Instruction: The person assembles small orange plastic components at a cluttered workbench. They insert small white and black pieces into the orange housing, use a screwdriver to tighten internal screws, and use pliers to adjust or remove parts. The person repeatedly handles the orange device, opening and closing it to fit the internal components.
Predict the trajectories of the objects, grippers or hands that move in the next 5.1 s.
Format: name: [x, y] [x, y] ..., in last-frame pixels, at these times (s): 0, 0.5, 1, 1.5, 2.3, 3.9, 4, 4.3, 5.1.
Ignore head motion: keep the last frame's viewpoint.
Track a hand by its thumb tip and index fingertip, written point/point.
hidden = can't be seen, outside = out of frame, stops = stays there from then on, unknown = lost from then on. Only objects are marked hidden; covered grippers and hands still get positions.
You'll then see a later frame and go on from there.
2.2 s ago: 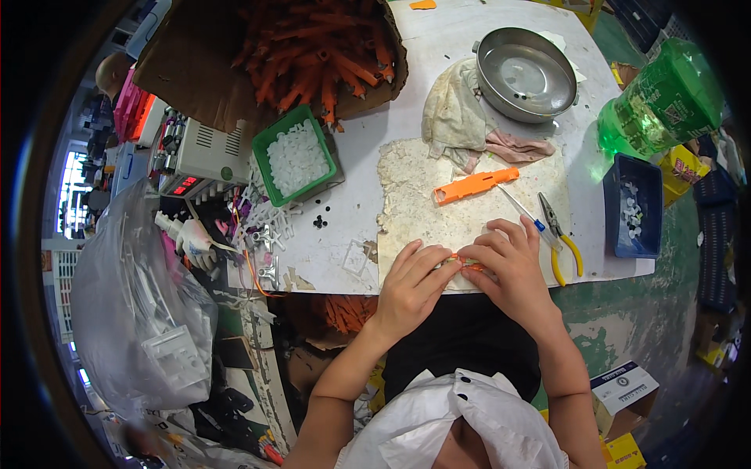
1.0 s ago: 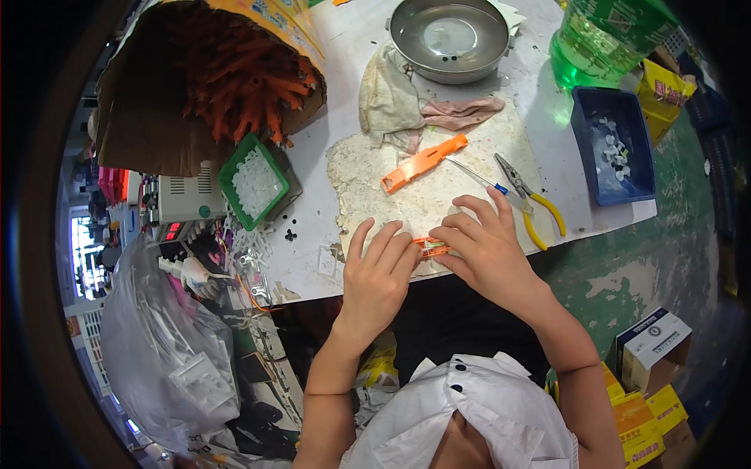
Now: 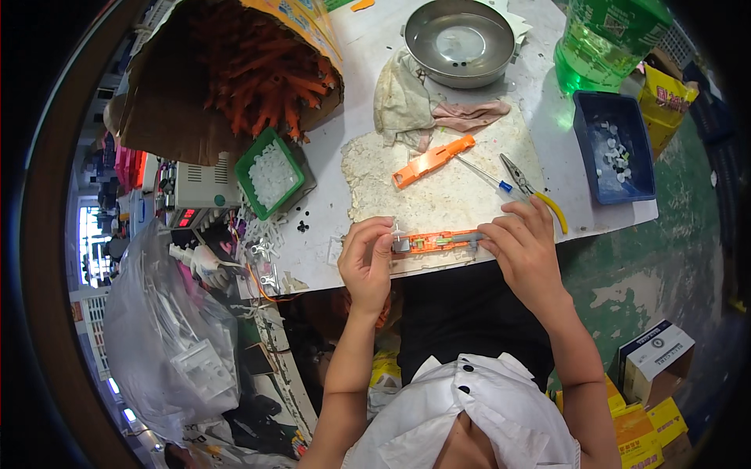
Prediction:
gray plunger with green tip: [462, 239] [456, 238] [447, 236] [462, 235] [454, 189] stops
left hand: [390, 234]/[390, 231] [395, 231]/[395, 228] [407, 233]/[405, 229] [428, 244]/[420, 236] [428, 245]/[420, 237] [420, 253]/[419, 247] [420, 252]/[419, 247] [420, 253]/[423, 241] [311, 412]/[318, 382]
right hand: [486, 245]/[487, 229] [492, 237]/[485, 221] [497, 235]/[484, 226] [509, 238]/[499, 230] [465, 240]/[470, 231] [457, 235]/[457, 233] [456, 236]/[456, 233] [460, 236]/[461, 235] [493, 205]/[494, 198]

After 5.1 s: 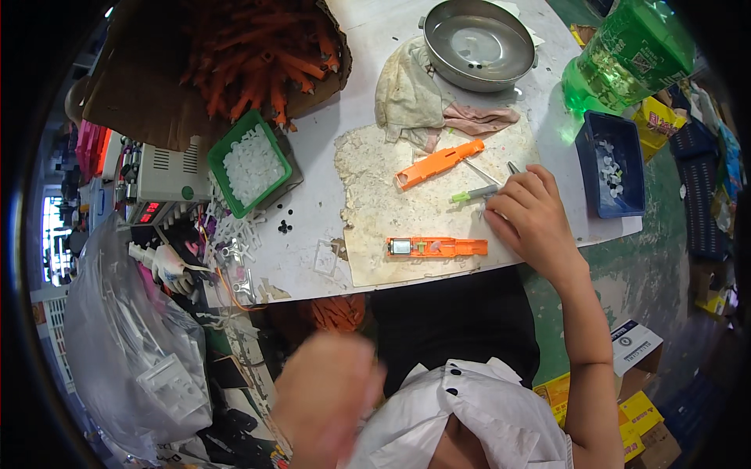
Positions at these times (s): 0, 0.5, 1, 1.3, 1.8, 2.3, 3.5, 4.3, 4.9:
left hand: [343, 459]/[347, 425] outside [436, 334]/[428, 324] [433, 285]/[425, 276] [434, 295]/[428, 289] [438, 296]/[426, 270] [426, 281]/[421, 254] [431, 281]/[432, 259] [436, 288]/[437, 260]
right hand: [495, 212]/[497, 206] [445, 253]/[440, 242] [441, 254]/[443, 243] [445, 285]/[447, 268] [442, 296]/[448, 279] [448, 292]/[452, 283] [445, 255]/[446, 247] [445, 254]/[439, 236] [456, 253]/[445, 233]

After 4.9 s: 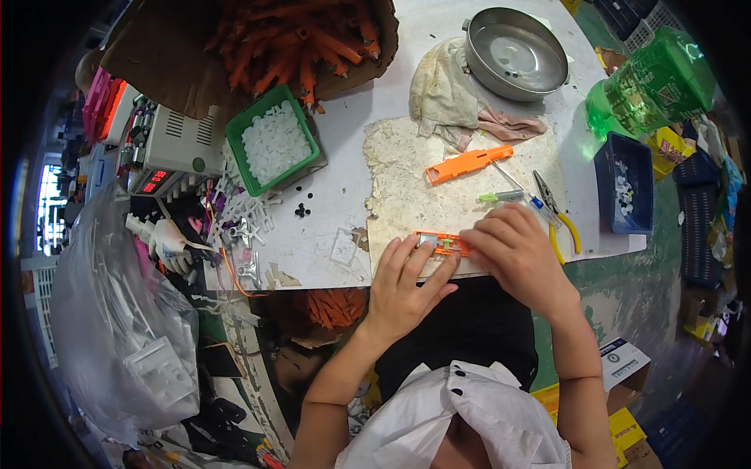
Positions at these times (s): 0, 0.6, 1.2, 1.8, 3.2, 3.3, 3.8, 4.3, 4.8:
left hand: [451, 287]/[458, 259] [451, 284]/[459, 256] [449, 274]/[452, 255] [473, 294]/[463, 280] [454, 282]/[452, 262] [453, 282]/[457, 263] [450, 279]/[459, 260] [451, 280]/[461, 262] [431, 253]/[434, 241]
right hand: [479, 253]/[472, 232] [519, 210]/[522, 199] [503, 237]/[509, 230] [473, 297]/[483, 282] [480, 246]/[484, 237] [479, 248]/[482, 240] [481, 252]/[478, 241] [479, 256]/[475, 241] [458, 250]/[460, 230]

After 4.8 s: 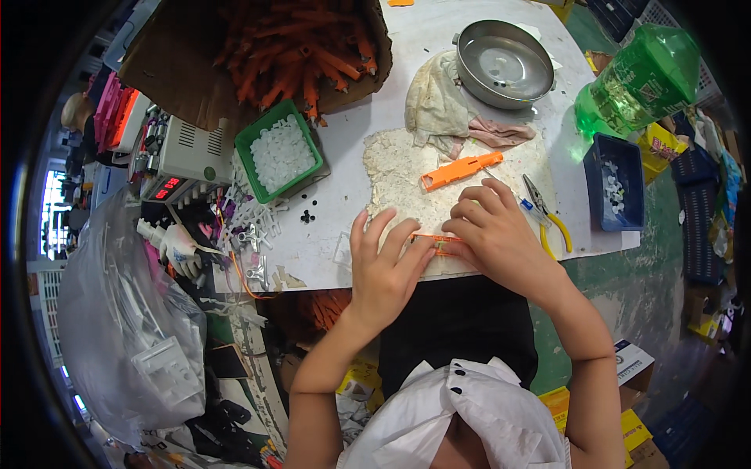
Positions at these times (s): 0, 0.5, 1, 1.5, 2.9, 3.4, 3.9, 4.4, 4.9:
small pale green gear: [442, 248] [441, 249] [441, 249] [538, 276] hidden hidden hidden hidden hidden
left hand: [428, 255]/[430, 244] [434, 246]/[439, 233] [429, 249]/[431, 242] [515, 273]/[527, 273] [274, 159]/[268, 156] [329, 176]/[321, 172] [452, 307]/[456, 307] [456, 306]/[457, 306] [457, 305]/[460, 301]
right hand: [452, 252]/[453, 232] [446, 255]/[453, 233] [449, 259]/[458, 237] [529, 286]/[538, 267] [587, 256]/[583, 262] [548, 262]/[547, 264] [471, 289]/[472, 289] [467, 282]/[465, 286] [467, 286]/[465, 290]

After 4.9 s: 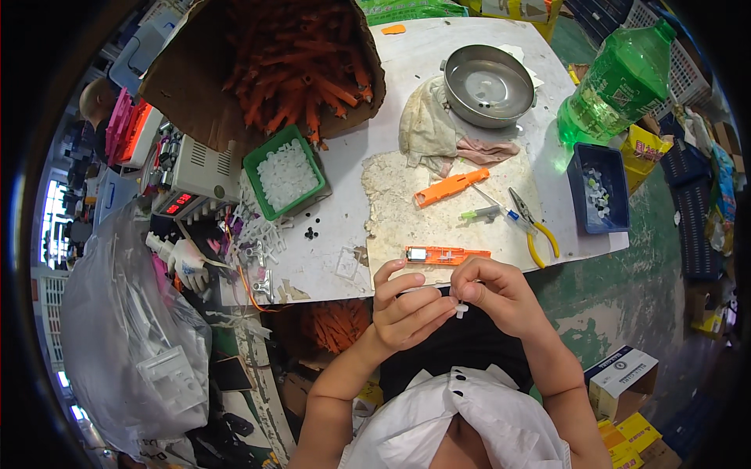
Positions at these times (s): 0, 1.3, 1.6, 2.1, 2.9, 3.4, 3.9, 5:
gray plunger with green tip: [480, 212] [480, 212] [480, 212] [481, 214] [477, 245] stops
small white gear on metal shaft: [461, 308] [434, 255] [434, 254] [437, 253] hidden hidden hidden hidden
left hand: [451, 310]/[453, 304] [426, 279]/[420, 258] [434, 282]/[435, 261] [435, 282]/[437, 259] [445, 288]/[446, 262] stops
right hand: [458, 289]/[458, 294] [445, 254]/[446, 246] [444, 252]/[445, 245] [485, 224]/[481, 207] [501, 246]/[503, 238] [497, 250]/[498, 241] [495, 250]/[498, 241] [493, 244]/[496, 239]

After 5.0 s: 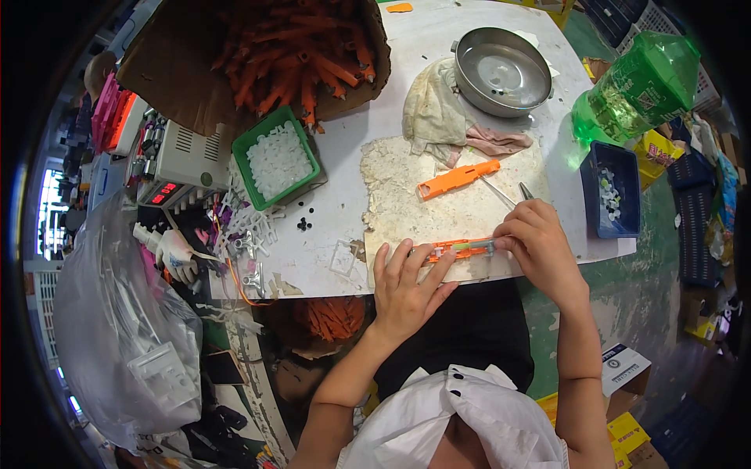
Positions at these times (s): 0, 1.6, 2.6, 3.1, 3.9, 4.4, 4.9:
right hand: [501, 243]/[504, 237] [499, 251]/[503, 238] [495, 252]/[487, 237] [497, 261]/[490, 251] [491, 260]/[485, 238] stops

